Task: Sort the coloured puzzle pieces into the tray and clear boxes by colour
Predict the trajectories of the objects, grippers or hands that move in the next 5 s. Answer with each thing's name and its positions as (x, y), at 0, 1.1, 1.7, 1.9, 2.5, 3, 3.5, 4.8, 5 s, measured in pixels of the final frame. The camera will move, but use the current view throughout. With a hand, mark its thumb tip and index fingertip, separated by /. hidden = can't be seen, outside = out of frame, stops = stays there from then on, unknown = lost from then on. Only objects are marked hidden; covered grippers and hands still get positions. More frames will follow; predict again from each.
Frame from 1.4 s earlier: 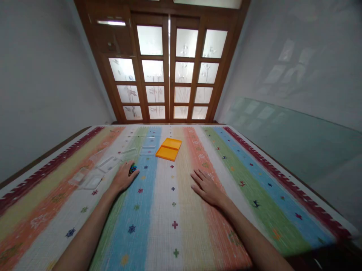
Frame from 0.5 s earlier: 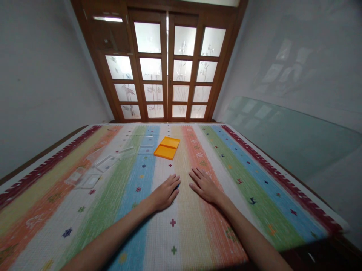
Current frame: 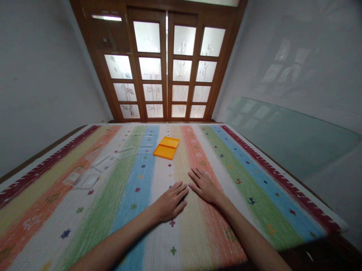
orange hinged tray: (166, 148) (166, 148) (166, 148) (166, 147) (169, 155) (172, 159) stops
medium clear hinged box: (147, 145) (147, 145) (147, 145) (147, 145) (147, 145) (147, 145) (145, 146) (150, 166) (149, 166)
left hand: (186, 204)/(191, 192) (155, 182)/(150, 191) (155, 182)/(151, 190) (155, 182)/(151, 190) (155, 183)/(151, 191) (155, 182)/(150, 190) (147, 160)/(150, 156) (144, 170)/(148, 167) (130, 160)/(133, 156)
right hand: (189, 185)/(187, 174) (190, 185)/(188, 174) (173, 163)/(169, 159) (166, 160)/(164, 156) (175, 167)/(173, 169) (178, 174)/(176, 175) (184, 176)/(179, 174) stops

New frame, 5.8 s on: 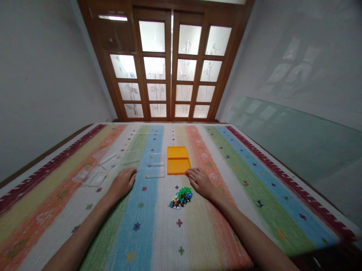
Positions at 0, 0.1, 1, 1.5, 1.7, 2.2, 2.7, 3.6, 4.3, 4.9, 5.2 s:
large clear hinged box: (132, 161) (132, 164) (133, 169) stops
clear hinged box: (108, 158) (108, 158) (105, 159) (102, 149) (124, 153) (179, 169) (203, 162) stops
small clear box with white label: (90, 176) (90, 176) (90, 176) (90, 176) (90, 176) (90, 176) (85, 175) (87, 168) (193, 182) (226, 167) (223, 170)
left hand: (135, 175)/(138, 173) (135, 180)/(138, 177) (112, 166)/(112, 164) (104, 161)/(107, 159) (119, 166)/(124, 162) (162, 192)/(173, 185) (101, 175)/(103, 173) (99, 176)/(102, 176) (185, 196)/(190, 195) (155, 181)/(163, 178) (154, 188)/(160, 184)
right hand: (189, 177)/(185, 174) (190, 177)/(185, 174) (189, 177)/(185, 174) (191, 176)/(186, 171) (187, 175)/(182, 168) (186, 186)/(184, 188) (203, 173)/(204, 176) (204, 175)/(203, 178) (197, 196)/(190, 189) (223, 178)/(221, 181) (224, 181)/(219, 181)

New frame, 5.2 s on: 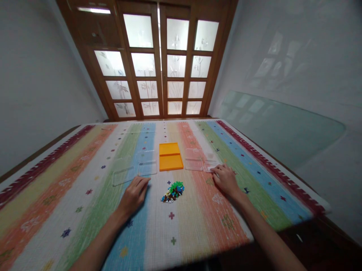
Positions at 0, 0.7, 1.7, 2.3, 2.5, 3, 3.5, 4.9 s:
left hand: (146, 185)/(152, 181) (142, 177)/(143, 173) (143, 175)/(143, 175) (137, 176)/(137, 172) (133, 178)/(132, 176) (135, 179)/(134, 182) (133, 174)/(136, 173) (157, 200)/(161, 198)
right hand: (214, 173)/(210, 173) (213, 172)/(210, 171) (202, 172)/(200, 170) (199, 170)/(197, 165) (206, 171)/(204, 165) (209, 173)/(207, 172) (205, 175)/(202, 173) (190, 184)/(188, 185)

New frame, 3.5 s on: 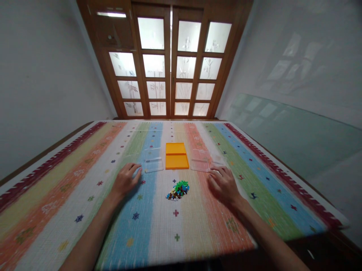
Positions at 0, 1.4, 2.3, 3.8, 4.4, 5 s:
small blue puzzle piece: hidden hidden (168, 195) (168, 194) (149, 181) (133, 170)
left hand: (140, 170)/(142, 169) (161, 197)/(166, 195) (166, 198)/(167, 198) (167, 196)/(167, 197) (161, 187)/(162, 190) (132, 169)/(132, 172)
right hand: (211, 176)/(207, 174) (194, 184)/(192, 185) stops

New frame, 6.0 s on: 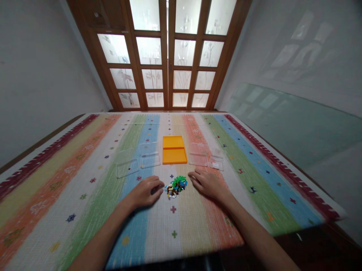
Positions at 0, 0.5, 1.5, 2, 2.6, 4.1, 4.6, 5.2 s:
small light blue puzzle piece: hidden (166, 189) (168, 187) (168, 186) (150, 159) hidden hidden hidden
left hand: (162, 190)/(164, 191) (163, 188)/(165, 190) (167, 188)/(170, 187) (168, 187)/(167, 189) (151, 160)/(152, 160) (172, 187)/(173, 185) (173, 186)/(174, 185) (173, 189)/(174, 191)

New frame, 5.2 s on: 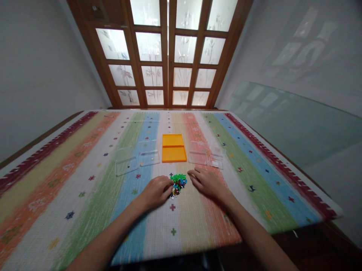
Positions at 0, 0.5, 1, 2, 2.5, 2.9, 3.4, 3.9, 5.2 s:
small green puzzle piece: hidden (171, 176) (170, 174) (170, 159) (171, 157) (172, 156) (172, 154) (172, 154) hidden
small green puzzle piece: hidden hidden hidden hidden hidden hidden hidden (173, 178) (176, 154)
left hand: (172, 187)/(173, 189) (170, 180)/(172, 176) (168, 173)/(170, 176) (171, 162)/(171, 162) (174, 153)/(174, 154) (171, 155)/(173, 158) (170, 163)/(172, 164) (171, 179)/(172, 181) (173, 154)/(173, 156)

